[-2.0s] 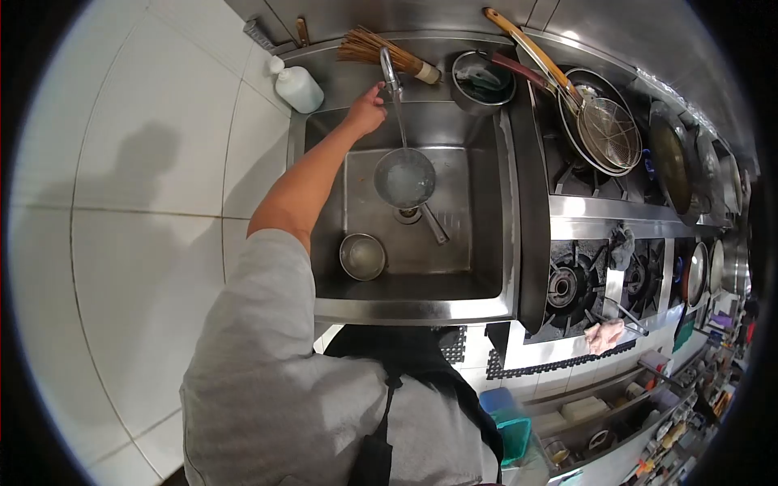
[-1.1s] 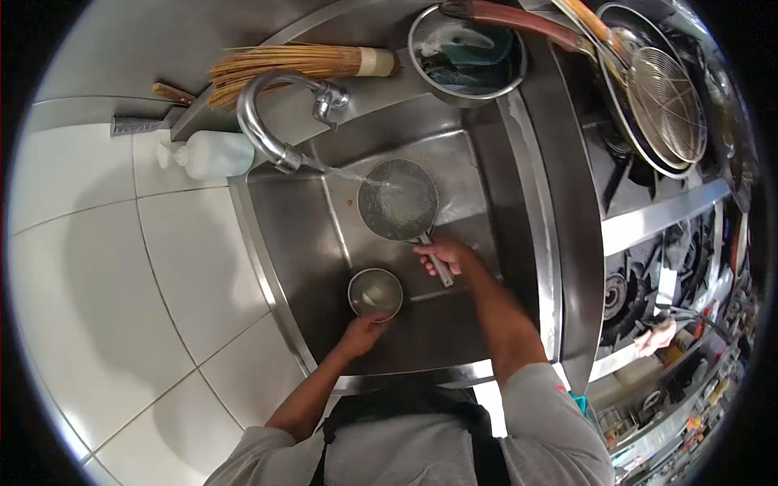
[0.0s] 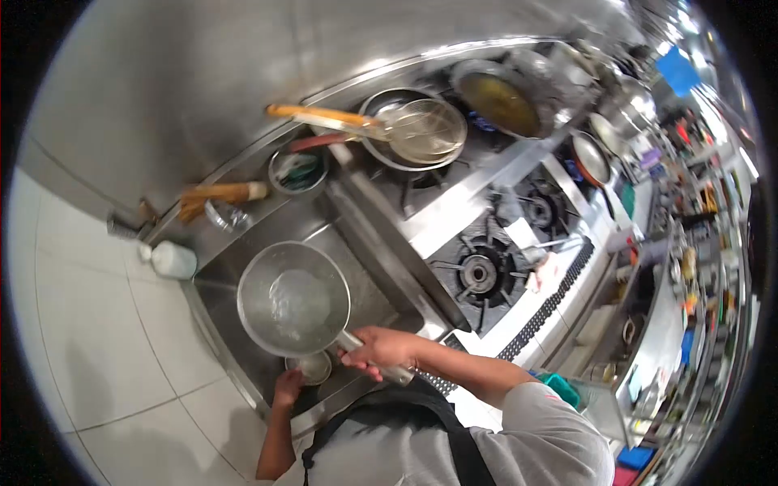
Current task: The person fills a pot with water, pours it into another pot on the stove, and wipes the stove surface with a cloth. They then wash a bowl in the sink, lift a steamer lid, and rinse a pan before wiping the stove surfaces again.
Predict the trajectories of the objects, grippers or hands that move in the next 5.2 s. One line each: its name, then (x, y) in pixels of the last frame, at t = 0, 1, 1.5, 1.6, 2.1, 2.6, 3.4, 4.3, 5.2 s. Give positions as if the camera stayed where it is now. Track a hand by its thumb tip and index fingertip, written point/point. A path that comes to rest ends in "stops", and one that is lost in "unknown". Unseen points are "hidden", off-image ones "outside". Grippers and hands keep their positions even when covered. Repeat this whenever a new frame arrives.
steel saucepan with long handle: (294, 300) (643, 376) (681, 316) (687, 301) (695, 240) (688, 177) (639, 92) (614, 62) (609, 61)
left hand: (298, 375)/(301, 372) (480, 393)/(470, 392) (512, 360)/(508, 362) (525, 344)/(521, 345) (561, 301)/(558, 300) (584, 292)/(582, 288) (606, 253)/(603, 256) (617, 270)/(614, 267) (614, 268)/(610, 270)
right hand: (345, 360)/(345, 359) (621, 422)/(619, 418) (667, 353)/(665, 349) (674, 339)/(673, 334) (690, 271)/(688, 268) (689, 200)/(687, 200) (646, 104)/(645, 106) (618, 67)/(621, 68) (613, 67)/(616, 68)

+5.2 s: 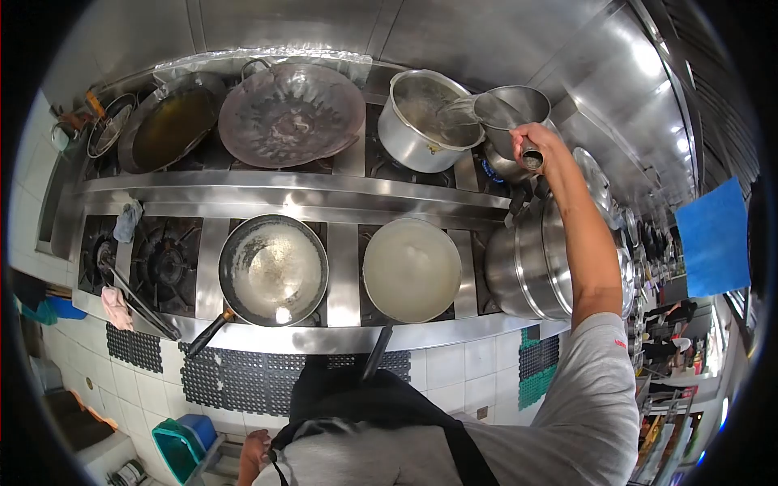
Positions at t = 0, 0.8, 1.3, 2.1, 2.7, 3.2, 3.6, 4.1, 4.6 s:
steel saucepan with long handle: (514, 117) (518, 110) (549, 97) (597, 146) (597, 128) (605, 129) (582, 278) (507, 424) (508, 439)
left hand: (265, 434)/(267, 432) (264, 431)/(266, 426) (265, 429)/(267, 426) (289, 422)/(288, 421) (308, 450)/(305, 444) (297, 448)/(296, 445) (255, 402)/(254, 396) (268, 380)/(267, 378) (335, 404)/(325, 405)
right hand: (511, 129)/(517, 133) (518, 125)/(525, 129) (565, 99)/(566, 106) (590, 162)/(593, 162) (581, 152)/(578, 156) (586, 131)/(585, 136) (680, 275)/(673, 282) (485, 431)/(481, 433) (496, 426)/(493, 427)

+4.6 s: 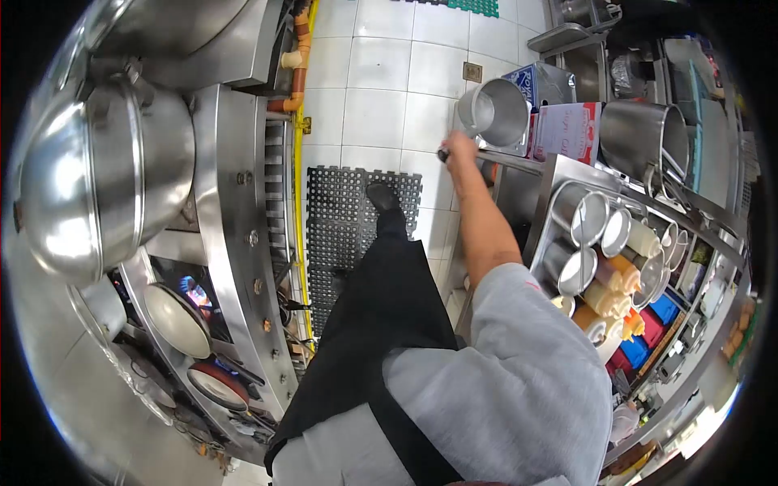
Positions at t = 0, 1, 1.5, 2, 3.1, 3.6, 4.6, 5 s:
pink cloth: (289, 440) (289, 440) (289, 439) (289, 437) (309, 454) (296, 452) (304, 440) (304, 444)
grey-blue cloth: (243, 427) (243, 427) (243, 427) (243, 427) (243, 427) (243, 427) (247, 427) (254, 444)
left hand: (292, 389)/(298, 388) (340, 411)/(342, 407) (291, 438)/(294, 439) (294, 441)/(295, 448) (304, 468)/(301, 463) (301, 478)/(299, 469) (300, 456)/(295, 460) (295, 457)/(290, 463)
right hand: (450, 131)/(450, 134) (406, 197)/(406, 204) (347, 318)/(357, 305) (317, 368)/(330, 363) (298, 469)/(298, 464) (295, 470)/(292, 470) (244, 432)/(240, 432) (249, 452)/(246, 448)

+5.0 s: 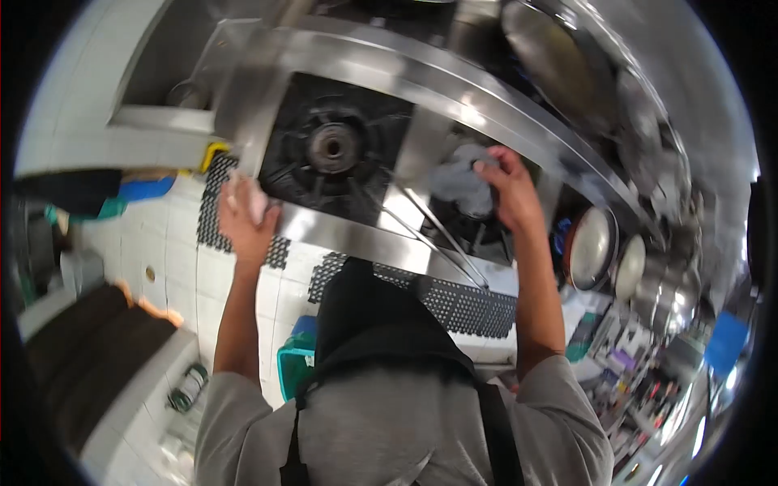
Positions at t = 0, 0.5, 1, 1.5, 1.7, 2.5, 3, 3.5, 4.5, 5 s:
grey-blue cloth: (463, 179) (495, 362) (551, 408) (594, 383) (611, 363) (680, 231) (668, 217) (656, 204) (653, 229) (612, 213)
left hand: (274, 208)/(244, 181) (352, 258)/(335, 241) (439, 336)/(433, 332) (516, 301)/(509, 300) (514, 312)/(509, 312) (521, 360)/(515, 360) (532, 383)/(527, 383) (510, 390)/(505, 392) (495, 383)/(489, 383) (516, 388)/(509, 389)
right hand: (480, 165)/(480, 157) (525, 355)/(508, 347) (567, 418)/(567, 407) (607, 393)/(606, 382) (624, 371)/(622, 360) (684, 238)/(686, 237) (688, 186)/(683, 177) (671, 202)/(662, 201) (654, 239)/(657, 238) (619, 215)/(613, 209)

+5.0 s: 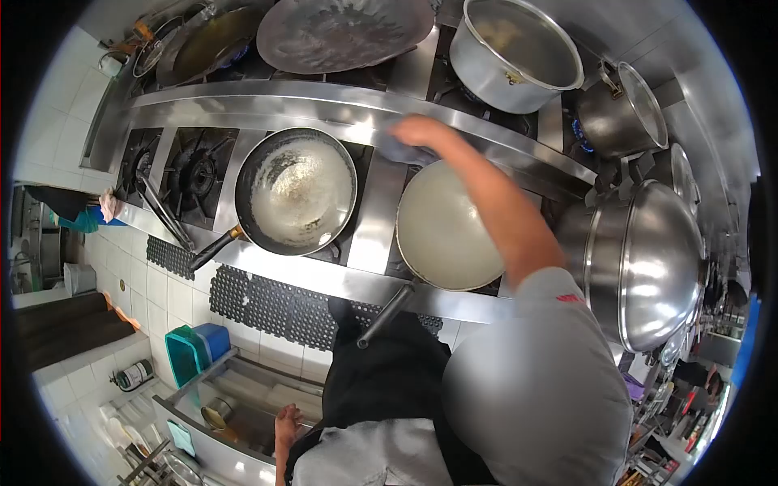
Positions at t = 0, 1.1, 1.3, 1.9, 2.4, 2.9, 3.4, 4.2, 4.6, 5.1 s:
grey-blue cloth: (401, 146) (508, 289) (487, 302) (303, 299) (328, 284) (384, 222) (304, 119) (204, 212) (272, 265) (200, 245)
long metal tongs: (164, 214) (164, 214) (164, 214) (164, 214) (164, 214) (164, 214) (164, 214) (154, 213) (140, 216) (96, 250)
left hand: (291, 404)/(295, 407) (259, 381)/(262, 380) (243, 381)/(246, 379) (231, 377)/(234, 378) (171, 325)/(176, 322) (184, 324)/(188, 325) (169, 312)/(175, 313) (166, 243)/(146, 222) (143, 250)/(135, 234) (104, 288)/(95, 269)
right hand: (385, 138)/(391, 137) (512, 299)/(522, 291) (472, 309)/(488, 299) (310, 313)/(301, 305) (311, 303)/(331, 294) (374, 208)/(374, 215) (282, 98)/(310, 111) (175, 231)/(199, 214) (259, 272)/(278, 268) (192, 263)/(192, 263)

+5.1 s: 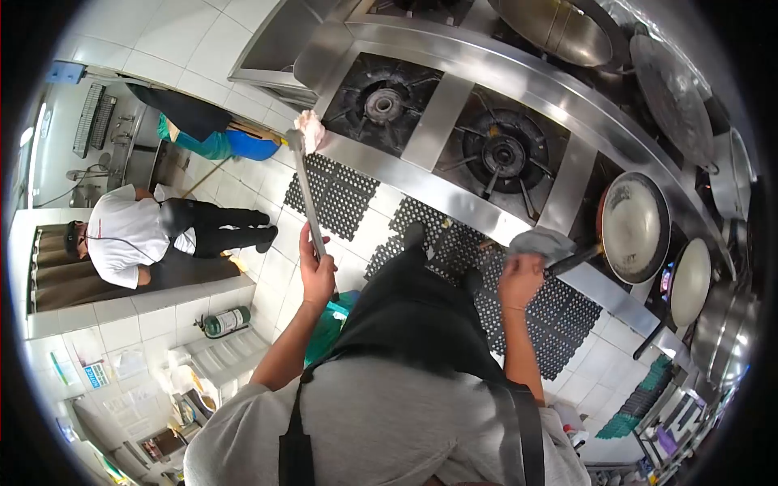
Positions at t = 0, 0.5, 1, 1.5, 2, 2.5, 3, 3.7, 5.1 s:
pink cloth: (311, 130) (311, 130) (311, 130) (311, 130) (311, 130) (311, 130) (311, 130) (306, 135) (522, 362)
grey-blue cloth: (541, 245) (420, 113) (445, 33) (384, 51) (576, 121) (510, 221) (411, 142) (393, 118) hidden
long metal tongs: (306, 194) (296, 137) (286, 132) (288, 130) (283, 123) (298, 128) (297, 127) (411, 88) (513, 436)
left hand: (327, 260)/(306, 226) (289, 193)/(284, 159) (274, 178)/(271, 152) (278, 183)/(275, 154) (286, 182)/(279, 150) (294, 180)/(288, 151) (284, 180)/(276, 150) (310, 127)/(300, 105) (523, 419)/(532, 415)
right hand: (516, 261)/(520, 261) (421, 120)/(424, 117) (438, 32)/(444, 24) (388, 56)/(391, 54) (574, 127)/(580, 131) (504, 229)/(517, 227) (408, 142)/(420, 129) (377, 133)/(382, 141) (480, 451)/(484, 437)

